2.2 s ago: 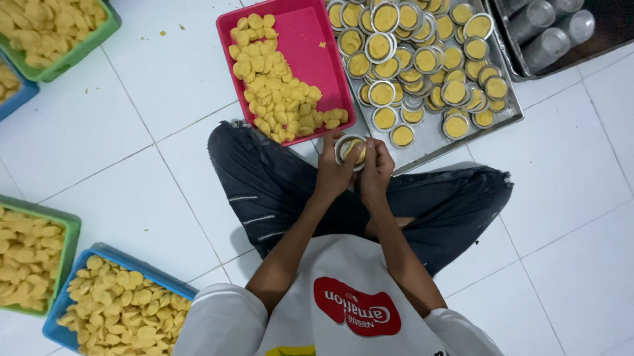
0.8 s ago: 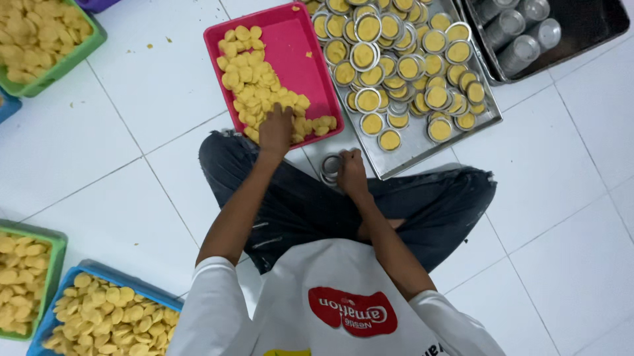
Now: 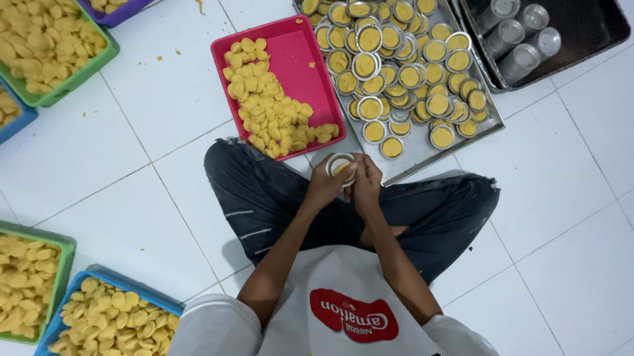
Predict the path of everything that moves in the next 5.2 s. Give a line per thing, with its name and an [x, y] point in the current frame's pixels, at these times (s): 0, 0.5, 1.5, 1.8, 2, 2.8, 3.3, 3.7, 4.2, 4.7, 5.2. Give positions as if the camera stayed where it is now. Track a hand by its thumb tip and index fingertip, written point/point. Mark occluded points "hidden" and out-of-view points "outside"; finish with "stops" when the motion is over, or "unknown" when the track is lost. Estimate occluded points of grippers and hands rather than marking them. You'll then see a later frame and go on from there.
round metal tart mold: [342, 169] [352, 162] hidden hidden hidden hidden hidden hidden hidden hidden hidden
round metal tart mold: hidden hidden [334, 179] [336, 174] [343, 165] [344, 170] [396, 117] [423, 91] [423, 91] [423, 91] hidden
round metal tart mold: hidden hidden hidden hidden hidden hidden [328, 174] [328, 174] [348, 168] [346, 157] [360, 163]
yellow dough piece: hidden hidden hidden [278, 113] [301, 137] [344, 170] [396, 117] [423, 91] [423, 91] [423, 91] hidden
left hand: [354, 166]/[345, 165] [348, 160]/[354, 171] [293, 128]/[281, 120] [295, 112]/[282, 117] [312, 143]/[300, 132] [345, 172]/[349, 180] [317, 160]/[319, 165] [244, 97]/[236, 79] [273, 103]/[254, 92] [357, 154]/[346, 152] [353, 163]/[360, 175]
right hand: [362, 160]/[350, 162] [355, 169]/[360, 157] [339, 177]/[346, 166] [344, 170]/[345, 167] [353, 164]/[352, 167] [352, 173]/[350, 164] [409, 129]/[406, 131] [333, 175]/[343, 168] [360, 171]/[361, 166] [366, 154]/[358, 151] [362, 168]/[368, 155]

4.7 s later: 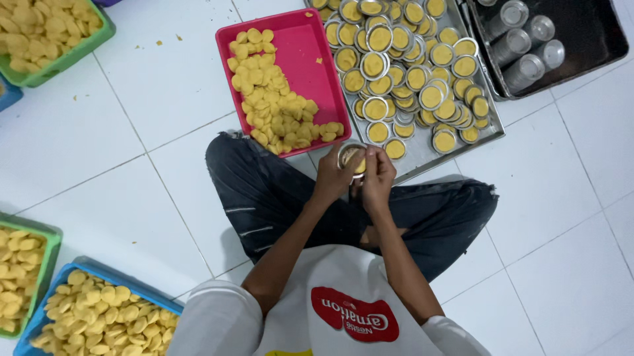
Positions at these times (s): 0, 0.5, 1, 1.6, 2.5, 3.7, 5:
round metal tart mold: [354, 159] [368, 166] hidden hidden hidden hidden hidden
round metal tart mold: hidden hidden [335, 180] [341, 178] [365, 165] [372, 172] [433, 111]
left hand: [364, 157]/[352, 154] [361, 166]/[366, 178] [284, 92]/[256, 74] [261, 80]/[251, 66] [365, 166]/[363, 159] [364, 171]/[369, 180] [239, 88]/[228, 86]
right hand: [372, 157]/[364, 153] [367, 171]/[373, 158] [408, 150]/[398, 154] [349, 187]/[347, 172] [390, 164]/[381, 161] [382, 156]/[381, 160] [360, 169]/[362, 165]

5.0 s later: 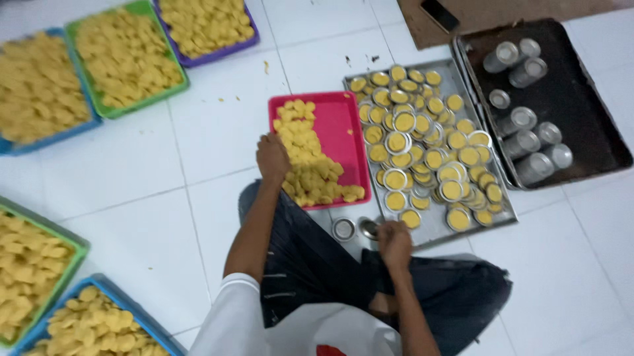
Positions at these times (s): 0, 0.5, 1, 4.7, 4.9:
round metal tart mold: [369, 228] [376, 232] [392, 227] hidden hidden
yellow dough piece: hidden [284, 151] [390, 234] hidden hidden
left hand: [285, 147]/[277, 144] [269, 147]/[284, 146] [393, 225]/[394, 223] [333, 163]/[317, 179] [373, 218]/[372, 225]
right hand: [380, 233]/[383, 230] [385, 232]/[385, 225] [409, 228]/[405, 225] unknown

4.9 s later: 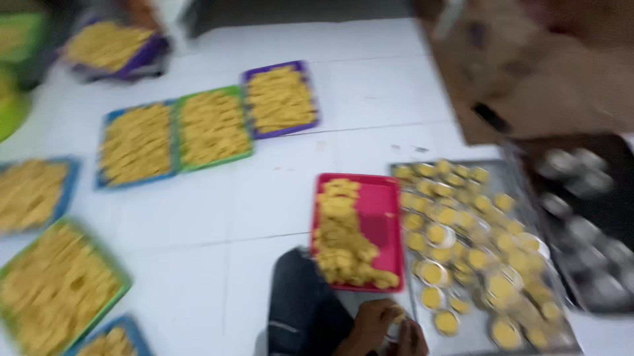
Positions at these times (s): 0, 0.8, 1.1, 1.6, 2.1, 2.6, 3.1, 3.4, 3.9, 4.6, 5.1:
round metal tart mold: [396, 328] [409, 322] [406, 343] [475, 252] hidden hidden hidden hidden hidden hidden hidden
stack of empty metal tart molds: [581, 235] [581, 235] [581, 235] [581, 235] [581, 235] [581, 235] [585, 232] [578, 225] [408, 314] [387, 335] [387, 335]
left hand: [402, 313]/[400, 321] [417, 324]/[421, 328] [417, 340]/outside outside [484, 328]/[475, 320] [592, 225]/[572, 235] [592, 242]/[572, 226] [593, 235]/[563, 210] [428, 324]/[411, 298] [363, 266]/[360, 250] [341, 244]/[335, 227]
right hand: [407, 330]/[404, 325] [426, 338]/[428, 328] [422, 339]/[428, 349] [483, 350]/[476, 347] outside [586, 339]/[583, 337] [582, 341]/[576, 338] [569, 338]/[563, 337] outside [397, 340]/[396, 325] [407, 348]/[409, 330]

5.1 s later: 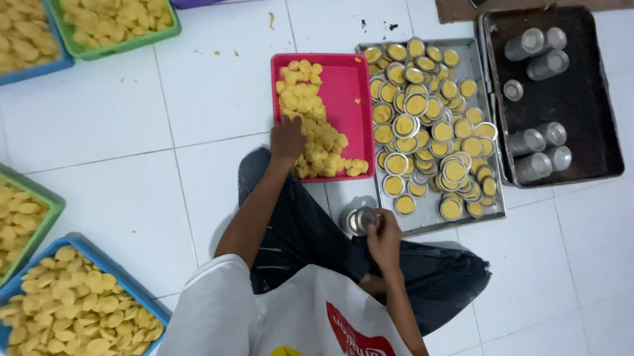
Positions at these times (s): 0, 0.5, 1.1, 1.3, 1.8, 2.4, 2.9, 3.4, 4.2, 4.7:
round metal tart mold: [367, 220] [374, 217] [378, 215] [397, 221] [388, 240] hidden hidden hidden hidden hidden
round metal tart mold: hidden hidden hidden hidden hidden [364, 226] [361, 228] [362, 229] [443, 202] [458, 176]
left hand: [308, 141]/[301, 123] [310, 116]/[304, 113] [392, 223]/[384, 218] [407, 232]/[394, 232] [402, 229]/[393, 247] [356, 223]/[350, 222] [362, 243]/[366, 213] [371, 236]/[356, 260] [342, 203]/[355, 199] [298, 122]/[298, 126]
right hand: [375, 230]/[377, 215] [382, 221]/[380, 217] [397, 218]/[387, 218] [402, 220]/[399, 217] [390, 225]/[384, 229] [384, 235]/[384, 237] [366, 229]/[368, 225] [374, 231]/[382, 220] [461, 209]/[457, 210] [359, 226]/[365, 215]

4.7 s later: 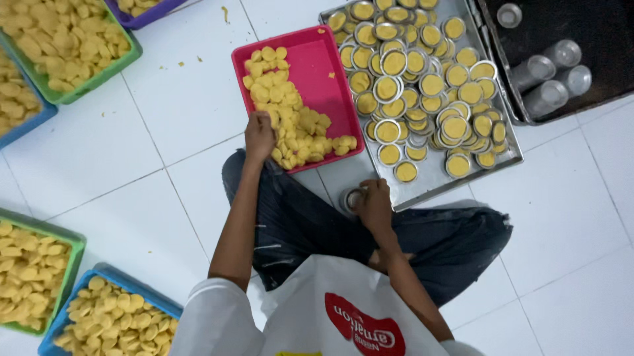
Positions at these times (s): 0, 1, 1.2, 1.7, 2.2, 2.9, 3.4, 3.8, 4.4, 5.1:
round metal tart mold: [355, 200] [379, 200] [377, 207] [379, 215] [481, 145] [465, 139] [465, 139] [465, 139] [465, 139] hidden
round metal tart mold: hidden hidden hidden hidden [360, 202] [356, 201] [372, 190] [382, 193] [397, 178] [457, 149]
yellow dough piece: hidden hidden hidden hidden hidden hidden [364, 186] [379, 189] [396, 177] [457, 149]
left hand: [269, 112]/[271, 116] [378, 199]/[366, 187] [372, 197]/[372, 208] [376, 207]/[382, 224] [347, 180]/[349, 172] [313, 126]/[303, 119] [358, 181]/[361, 179] [385, 188]/[381, 199] [371, 187]/[379, 200] [323, 129]/[310, 122]
right hand: [359, 202]/[363, 191] [398, 199]/[389, 194] [386, 201]/[384, 200] [376, 217]/[375, 203] [493, 162]/[490, 167] [367, 202]/[364, 191] [385, 189]/[379, 183] [393, 191]/[390, 184] [414, 174]/[409, 173] [366, 200]/[365, 189]

